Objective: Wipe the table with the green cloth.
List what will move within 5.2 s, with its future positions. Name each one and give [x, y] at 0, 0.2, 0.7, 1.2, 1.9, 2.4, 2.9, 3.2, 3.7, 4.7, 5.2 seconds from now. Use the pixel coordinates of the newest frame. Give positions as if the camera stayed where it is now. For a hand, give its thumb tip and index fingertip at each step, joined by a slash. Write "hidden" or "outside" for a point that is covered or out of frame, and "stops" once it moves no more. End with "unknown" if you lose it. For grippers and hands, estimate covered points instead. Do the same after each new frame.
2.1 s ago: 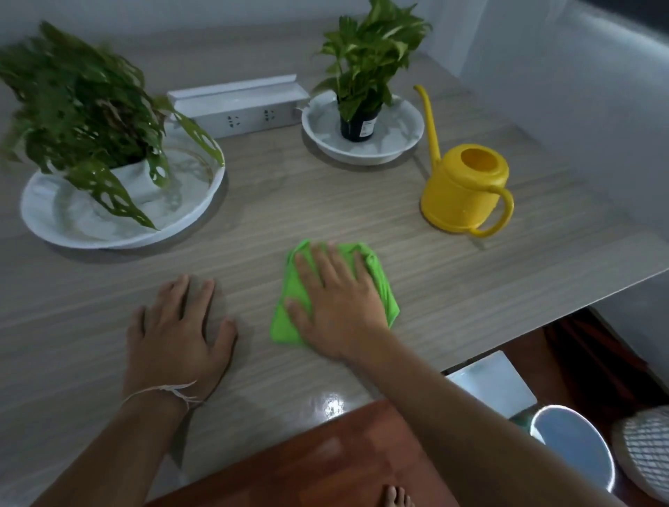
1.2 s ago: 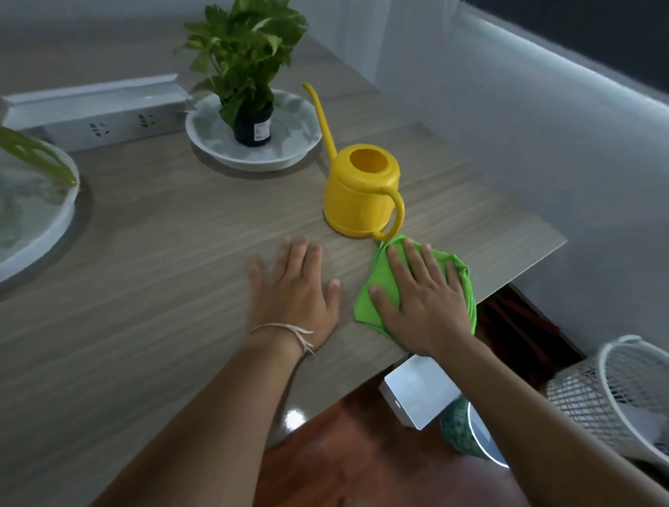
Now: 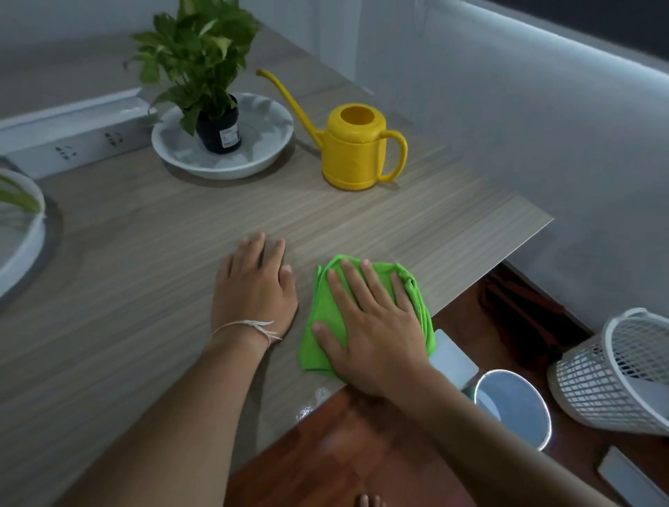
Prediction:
green cloth: [366, 314] [374, 283] [341, 206] [344, 205] [427, 171] [448, 197] [494, 198] [493, 197] [384, 262] outside outside
yellow watering can: [353, 147] [353, 147] [355, 129] [350, 119] stops
left hand: [284, 269]/[276, 245] [292, 264]/[279, 238] [288, 217]/[281, 198] [290, 219]/[279, 200] [339, 261]/[316, 235] [343, 214]/[318, 192] [350, 205]/[317, 193] [345, 210]/[317, 191] [246, 267]/[239, 251] outside outside
right hand: [316, 321]/[333, 269] [326, 284]/[338, 235] [297, 206]/[308, 172] [302, 207]/[315, 173] [393, 164]/[412, 142] [412, 191]/[431, 167] [458, 187]/[475, 166] [460, 180]/[485, 164] [343, 242]/[376, 215] outside outside

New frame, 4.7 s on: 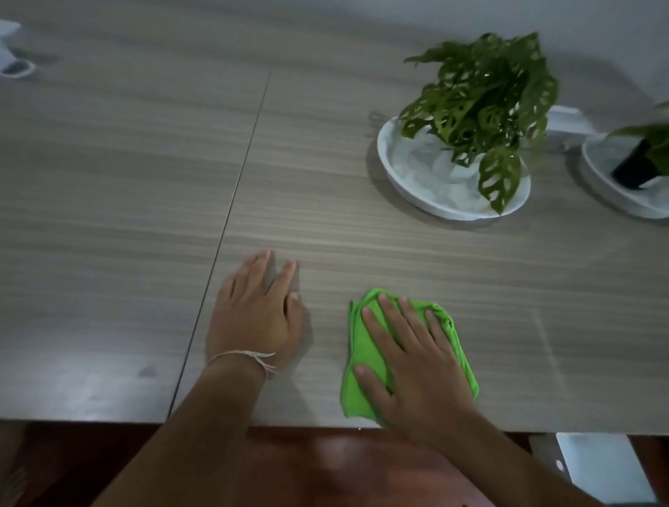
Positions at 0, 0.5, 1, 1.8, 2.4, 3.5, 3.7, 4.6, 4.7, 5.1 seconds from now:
green cloth: [405, 358] [492, 348] [620, 331] outside [575, 286] [331, 190] [362, 233] [560, 195] [558, 193] [595, 233]
left hand: [292, 295]/[288, 263] [284, 301]/[262, 265] [479, 308]/[436, 271] outside [477, 282]/[470, 256] [270, 206]/[269, 197] [284, 217]/[272, 202] [545, 244]/[520, 216] [544, 240]/[519, 215] [542, 244]/[517, 222]
right hand: [358, 366]/[367, 312] [445, 346]/[453, 300] [577, 323]/[580, 286] outside [534, 275]/[545, 247] [293, 189]/[306, 160] [324, 233]/[331, 198] [531, 186]/[535, 164] [532, 183]/[535, 161] [565, 224]/[568, 200]

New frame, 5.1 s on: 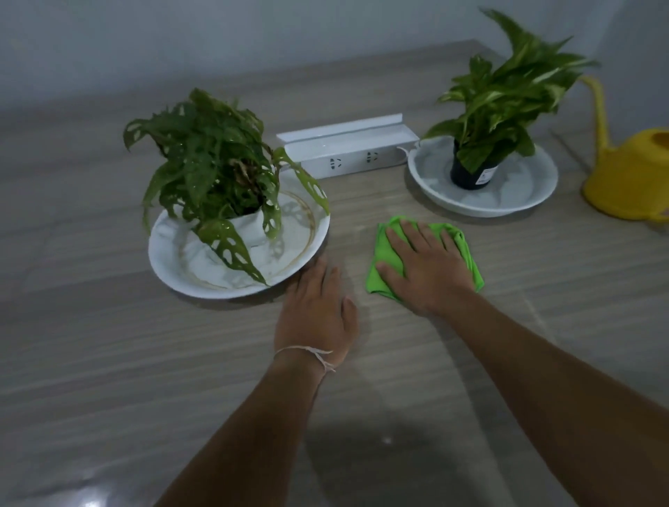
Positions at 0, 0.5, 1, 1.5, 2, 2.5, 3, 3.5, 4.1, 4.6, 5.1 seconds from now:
green cloth: [423, 259] [307, 443] [131, 372] [238, 439] [424, 280] [519, 300] [552, 313] [587, 377] [667, 323] outside outside
left hand: [345, 299]/[332, 272] [138, 454]/[153, 406] outside/[20, 448] [14, 492]/[22, 453] [399, 389]/[381, 332] [412, 330]/[380, 281] [408, 307]/[383, 271] [406, 308]/[380, 275] [557, 280]/[526, 260] [557, 280]/[523, 259] [554, 284]/[519, 261]
right hand: [380, 261]/[391, 226] [243, 462]/[284, 388] [64, 398]/[94, 335] [182, 476]/[207, 403] [384, 292]/[392, 254] [479, 313]/[481, 272] [520, 337]/[500, 288] [568, 383]/[541, 327] [627, 320]/[624, 284] outside outside

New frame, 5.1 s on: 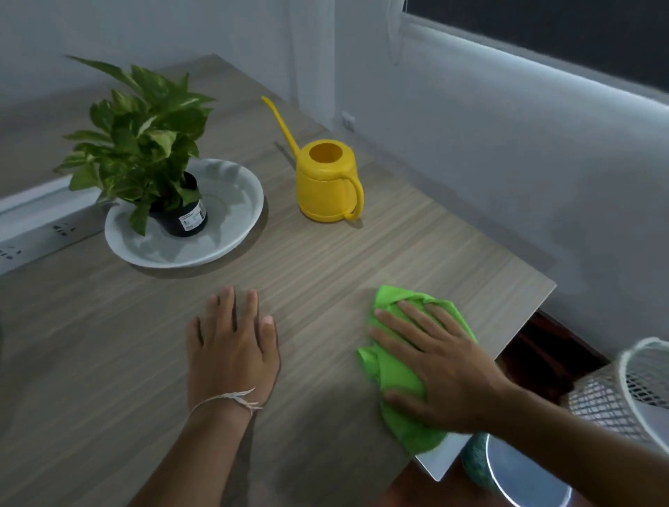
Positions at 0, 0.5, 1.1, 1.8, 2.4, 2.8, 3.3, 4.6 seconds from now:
green cloth: [416, 361] [343, 350] outside outside outside outside outside [112, 383]
left hand: [263, 320]/[245, 300] [244, 363]/[243, 331] outside unknown
right hand: [384, 397]/[371, 333] [290, 363]/[310, 305] outside outside outside outside outside [36, 441]/[79, 357]

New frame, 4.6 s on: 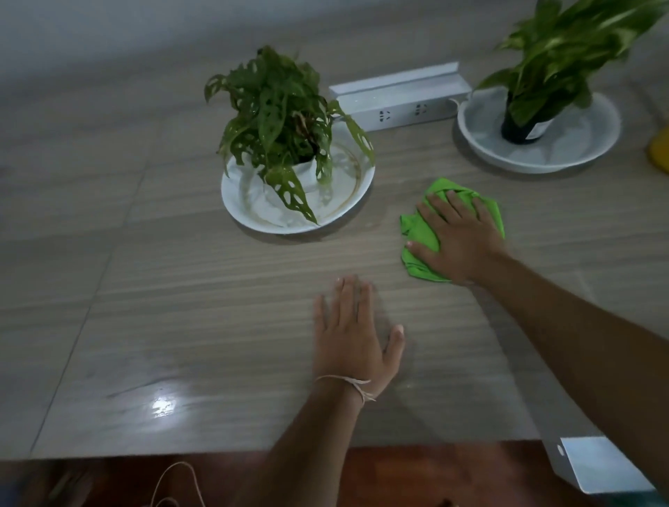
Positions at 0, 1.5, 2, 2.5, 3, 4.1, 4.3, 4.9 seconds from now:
green cloth: [452, 230] [518, 249] [544, 327] [490, 343] [505, 235] [560, 344] [658, 288] [576, 351]
left hand: [395, 328]/[363, 283] [391, 326]/[363, 287] [392, 326]/[364, 288] [393, 330]/[363, 291] [394, 328]/[366, 289] [402, 307]/[384, 267] [406, 308]/[391, 266] [422, 290]/[395, 257]
right hand: [411, 240]/[423, 204] [473, 254]/[491, 224] [507, 353]/[497, 304] [453, 373]/[444, 318] [457, 237]/[476, 208] [517, 367]/[516, 312] [596, 281]/[621, 254] [535, 365]/[535, 315]

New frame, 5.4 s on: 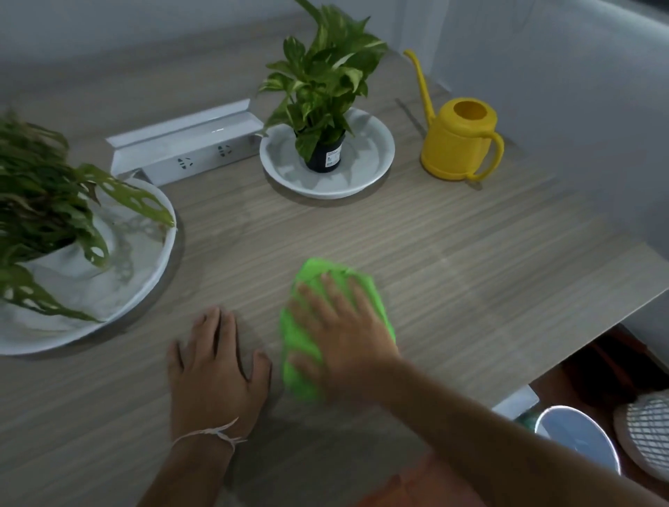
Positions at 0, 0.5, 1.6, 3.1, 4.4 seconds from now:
green cloth: [334, 324] [356, 263] outside outside [236, 282]
left hand: [258, 354]/[225, 322] [256, 354]/[224, 318] outside outside [105, 448]/[72, 402]
right hand: [294, 355]/[296, 304] [313, 278]/[322, 238] outside outside [193, 307]/[217, 263]

